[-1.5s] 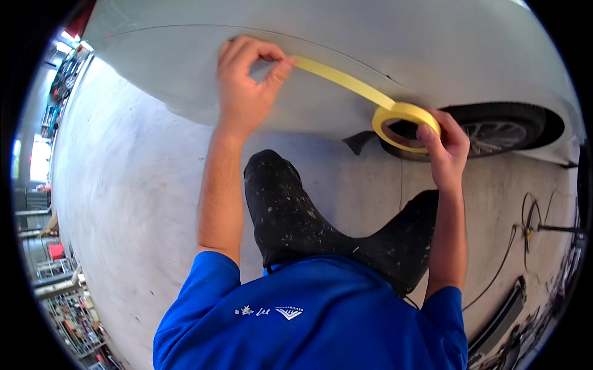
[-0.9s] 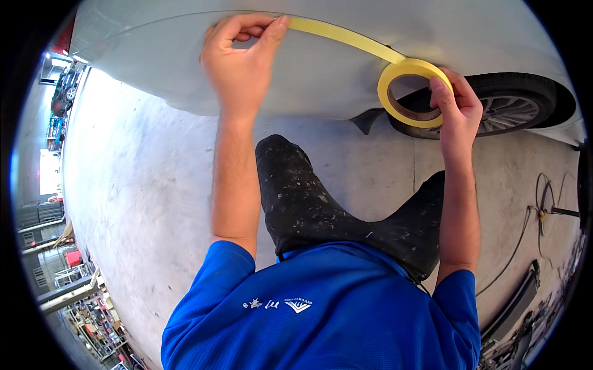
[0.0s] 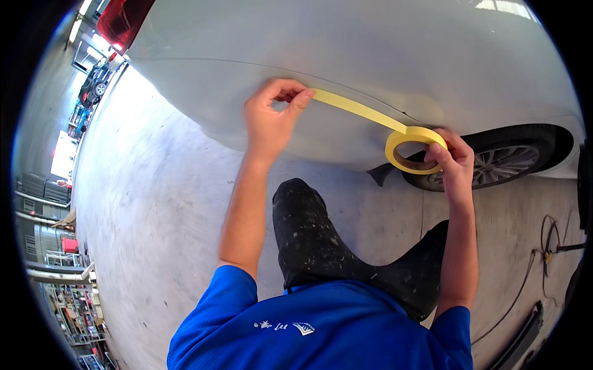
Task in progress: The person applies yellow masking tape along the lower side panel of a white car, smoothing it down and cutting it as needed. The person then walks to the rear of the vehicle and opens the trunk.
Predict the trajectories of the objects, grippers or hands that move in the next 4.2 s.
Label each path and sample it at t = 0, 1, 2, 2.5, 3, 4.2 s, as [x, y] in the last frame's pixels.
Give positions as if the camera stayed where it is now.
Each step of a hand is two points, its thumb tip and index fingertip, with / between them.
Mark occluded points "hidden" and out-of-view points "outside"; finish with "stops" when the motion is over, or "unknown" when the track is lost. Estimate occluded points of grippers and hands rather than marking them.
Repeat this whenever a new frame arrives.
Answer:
roll of yellow masking tape: [415, 151] [419, 153] [417, 153] [416, 144] [428, 144] [406, 153]
left hand: [312, 93]/[304, 93] [312, 99]/[305, 100] [309, 98]/[304, 97] [307, 80]/[302, 80] [128, 90]/[130, 88] [162, 49]/[161, 42]
right hand: [432, 146]/[429, 133] [433, 146]/[433, 133] [427, 148]/[428, 136] [429, 137]/[429, 125] [441, 136]/[436, 122] [420, 160]/[429, 145]

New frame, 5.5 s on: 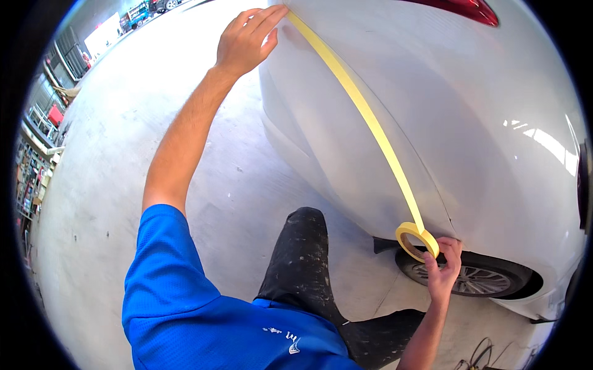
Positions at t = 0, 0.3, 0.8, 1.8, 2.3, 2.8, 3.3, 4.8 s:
roll of yellow masking tape: [417, 242] [418, 241] [419, 238] [419, 237] [423, 235] [408, 257] [432, 242] [435, 246]
left hand: [276, 29]/[287, 11] [262, 29]/[280, 10] [264, 37]/[284, 12] unknown
right hand: [424, 255]/[435, 248] [426, 254]/[435, 247] [428, 249]/[435, 245] [432, 246]/[437, 240] [439, 243]/[441, 236] [419, 268]/[424, 264] [450, 247]/[448, 240] [452, 247]/[450, 246]

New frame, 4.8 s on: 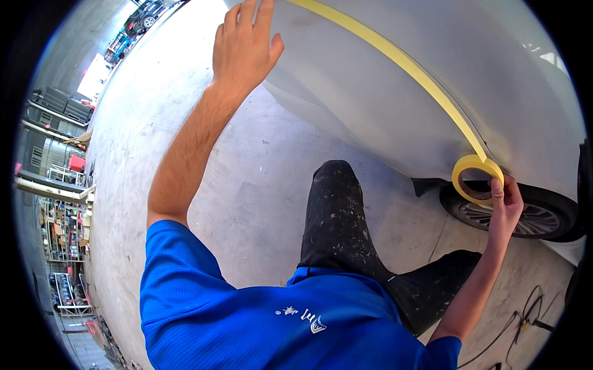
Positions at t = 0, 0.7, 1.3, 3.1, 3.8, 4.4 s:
roll of yellow masking tape: [477, 179] [476, 176] [477, 176] [489, 187] [494, 198] [493, 199]
right hand: [496, 179]/[494, 177] [492, 176]/[493, 179] [493, 176]/[494, 176] [506, 182]/[505, 183] [512, 191]/[509, 191] [511, 191]/[508, 193]

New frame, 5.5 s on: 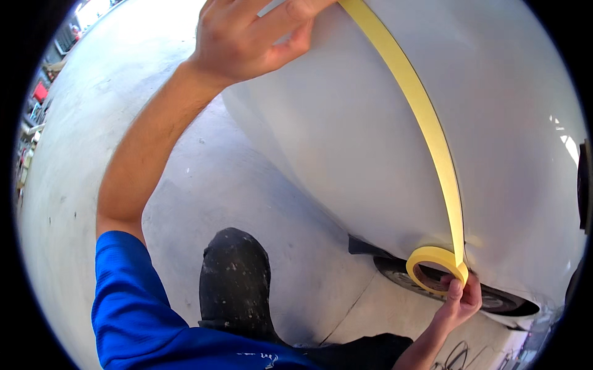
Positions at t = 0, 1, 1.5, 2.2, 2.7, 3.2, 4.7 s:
roll of yellow masking tape: [436, 271] [433, 277] [431, 274] [408, 310] [433, 284] stops
left hand: [303, 32]/[357, 11] [291, 37]/[346, 25] [297, 40]/[355, 36] [275, 22]/outside [292, 36]/[339, 12] [316, 67]/[372, 40] [357, 115]/[406, 121]
right hand: [457, 280]/[457, 272] [453, 278]/[458, 261] [449, 278]/[452, 263] [411, 324]/[416, 316] [448, 285]/[456, 269] [451, 283]/[462, 266] [442, 283]/[453, 268]

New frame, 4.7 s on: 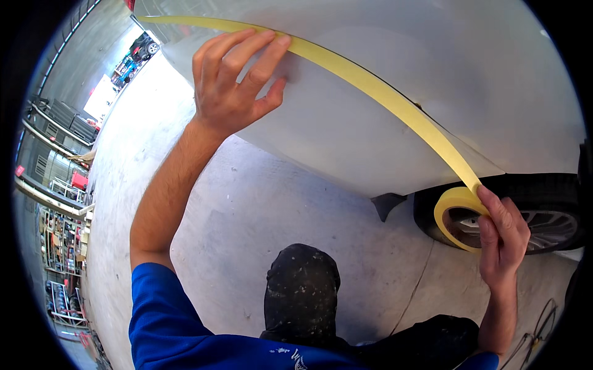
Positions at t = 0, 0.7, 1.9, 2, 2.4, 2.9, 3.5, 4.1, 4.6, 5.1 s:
roll of yellow masking tape: [462, 218] [468, 217] [471, 216] [469, 217] [463, 222] [469, 225] [476, 230] [489, 227] [486, 227] [483, 237]
left hand: [271, 72]/[290, 46] [301, 85]/[323, 61] [362, 140]/[387, 100] [370, 148]/[390, 101] [369, 157]/[379, 102] [351, 118]/[355, 78] [348, 130]/[359, 91] [370, 145]/[384, 93] [349, 126]/[346, 72] [368, 135]/[365, 77]
right hand: [480, 216]/[483, 186] [486, 221]/[492, 193] [479, 218]/[486, 195] [476, 219]/[485, 195] [479, 228]/[483, 201] [483, 231]/[490, 205] [486, 246]/[489, 219] [499, 237]/[504, 206] [497, 237]/[498, 207] [488, 249]/[492, 221]

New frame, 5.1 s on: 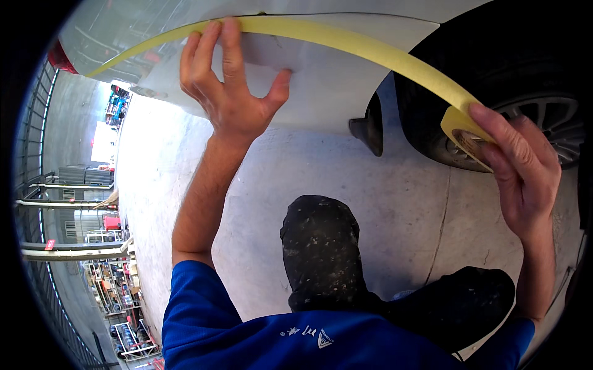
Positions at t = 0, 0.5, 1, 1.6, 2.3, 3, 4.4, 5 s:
roll of yellow masking tape: [471, 137] [471, 129] [486, 128] [500, 124] [507, 130] [522, 120] [539, 137] [544, 132]
left hand: [292, 68]/[240, 22] [260, 61]/[233, 24] [286, 66]/[270, 23] [339, 77]/[294, 22] [344, 71]/[334, 27] [385, 78]/[394, 33] [333, 68]/[360, 39] [339, 64]/[371, 37]
right hand: [487, 154]/[474, 112] [485, 136]/[472, 94] [498, 130]/[483, 89] [518, 140]/[502, 102] [527, 147]/[519, 102] [539, 124]/[524, 75] [554, 141]/[536, 101] [558, 126]/[535, 87]

